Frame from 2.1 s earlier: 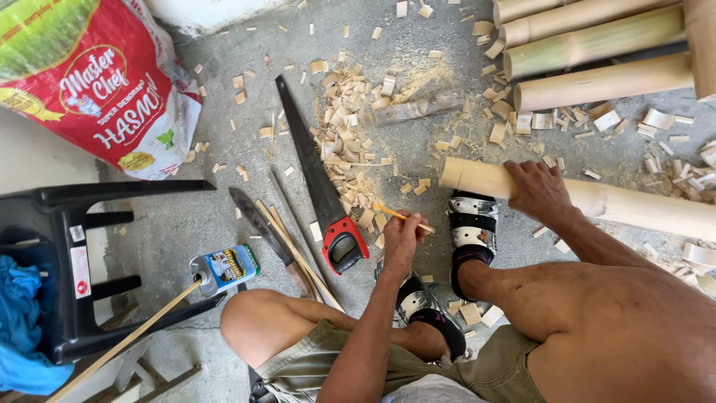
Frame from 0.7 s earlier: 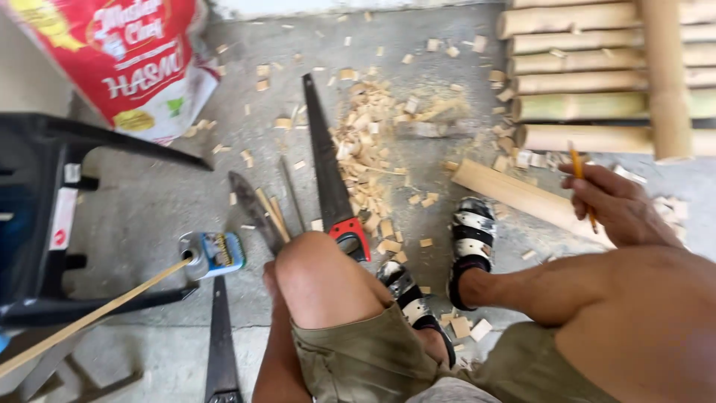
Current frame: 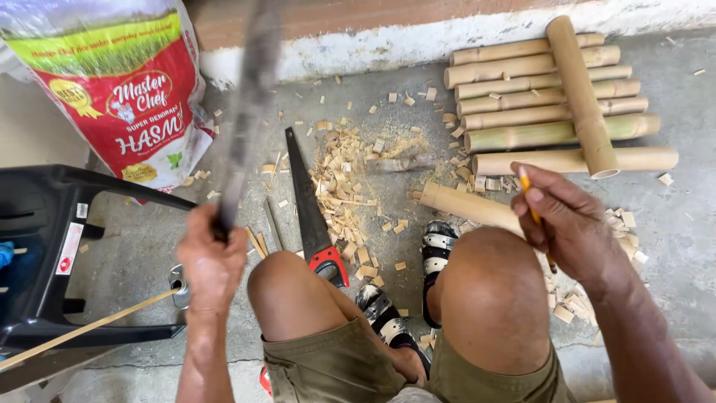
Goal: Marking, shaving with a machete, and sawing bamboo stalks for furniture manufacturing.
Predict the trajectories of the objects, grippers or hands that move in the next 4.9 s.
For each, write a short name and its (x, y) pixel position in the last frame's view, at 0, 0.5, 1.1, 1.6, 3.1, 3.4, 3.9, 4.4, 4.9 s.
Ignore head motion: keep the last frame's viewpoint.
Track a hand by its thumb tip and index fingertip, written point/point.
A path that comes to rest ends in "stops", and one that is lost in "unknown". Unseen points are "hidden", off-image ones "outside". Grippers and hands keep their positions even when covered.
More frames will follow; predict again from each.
large dark machete: (248, 118) (552, 203) (548, 215) (544, 212) stops
yellow pencil: (536, 217) (551, 251) (545, 247) (539, 247) (538, 244) (542, 252) (539, 241) (541, 243) (545, 251)
left hand: (234, 222)/(219, 208) (464, 241)/(429, 220) (442, 231)/(429, 226) (438, 236)/(422, 229) (438, 245)/(422, 231) (438, 241)/(421, 230) (435, 242)/(419, 232) stops
right hand: (536, 192)/(522, 167) (551, 221)/(542, 216) (545, 218)/(533, 194) (538, 216)/(525, 192) (541, 222)/(531, 200) (544, 229)/(534, 216) (543, 216)/(535, 186) (543, 216)/(536, 189) (549, 228)/(541, 215)

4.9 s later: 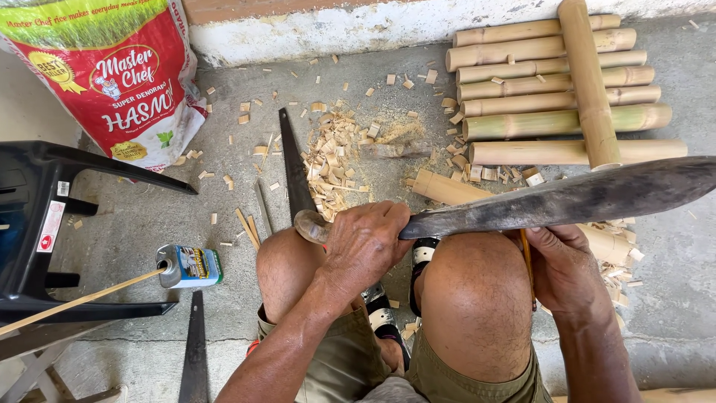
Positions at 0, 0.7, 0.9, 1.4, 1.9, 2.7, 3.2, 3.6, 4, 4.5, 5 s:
right hand: (532, 225)/(523, 212) (520, 212)/(516, 180) (523, 212)/(520, 182) (528, 226)/(526, 211) (523, 216)/(519, 187) (521, 214)/(517, 183) (525, 219)/(519, 196) (527, 217)/(518, 197) (522, 212)/(516, 184) stops

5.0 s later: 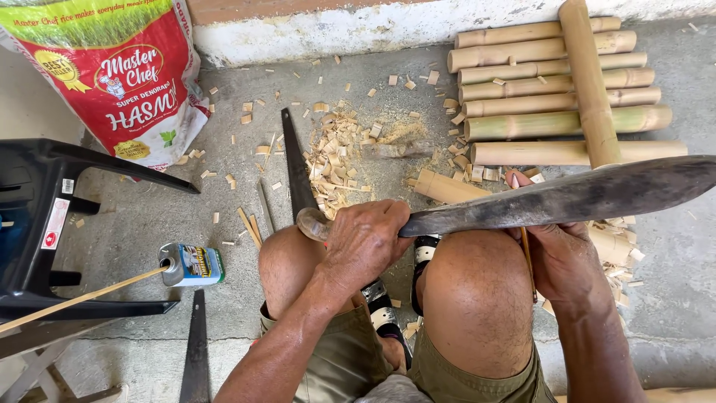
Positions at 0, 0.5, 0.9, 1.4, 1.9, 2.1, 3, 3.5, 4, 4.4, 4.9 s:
yellow pencil: (525, 238) (531, 256) (524, 237) (527, 242) (532, 252) (527, 240) (533, 253) (529, 239) (531, 245) (532, 248) (536, 257)
right hand: (527, 209)/(520, 179) (535, 223)/(524, 208) (525, 206)/(521, 177) (530, 212)/(525, 186) (536, 216)/(527, 196) (529, 207)/(523, 178) (538, 218)/(529, 200) (531, 201)/(521, 175) (531, 208)/(524, 181) (537, 212)/(530, 196) (541, 222)/(535, 208)

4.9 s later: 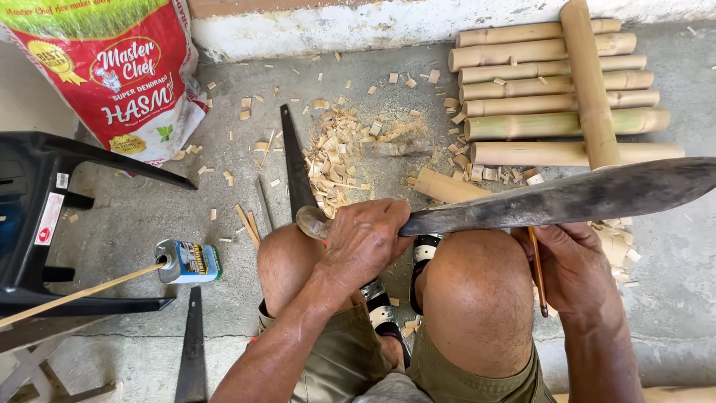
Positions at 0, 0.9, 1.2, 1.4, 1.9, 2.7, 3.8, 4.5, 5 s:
yellow pencil: (537, 256) (529, 242) (529, 242) (532, 246) (530, 241) (532, 242) (535, 250) (533, 244) (531, 243)
right hand: (542, 221)/(536, 207) (535, 203)/(523, 180) (529, 199)/(516, 177) (532, 206)/(525, 184) (530, 202)/(521, 177) (533, 199)/(521, 180) (541, 208)/(531, 198) (536, 206)/(528, 182) (536, 203)/(532, 183)

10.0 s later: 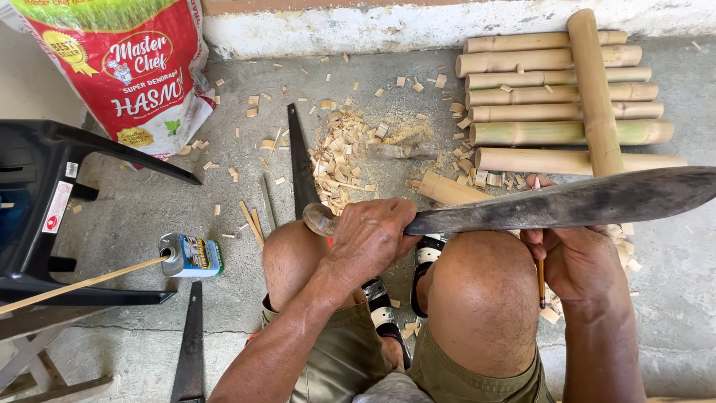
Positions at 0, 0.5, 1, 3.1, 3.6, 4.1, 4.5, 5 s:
large dark machete: (531, 208) (531, 208) (530, 208) (249, 230) (245, 251) (253, 245) stops
yellow pencil: (540, 252) (544, 265) (541, 256) hidden hidden (543, 181) (474, 168) (412, 181)
left hand: (418, 240)/(403, 222) (416, 237)/(403, 221) (416, 237)/(402, 223) (255, 274)/(251, 280) (267, 278)/(258, 283) (197, 220)/(202, 223) (488, 180)/(474, 135) (426, 168)/(422, 184)
right hand: (551, 202)/(536, 183) (554, 219)/(549, 215) (548, 208)/(538, 186) unknown

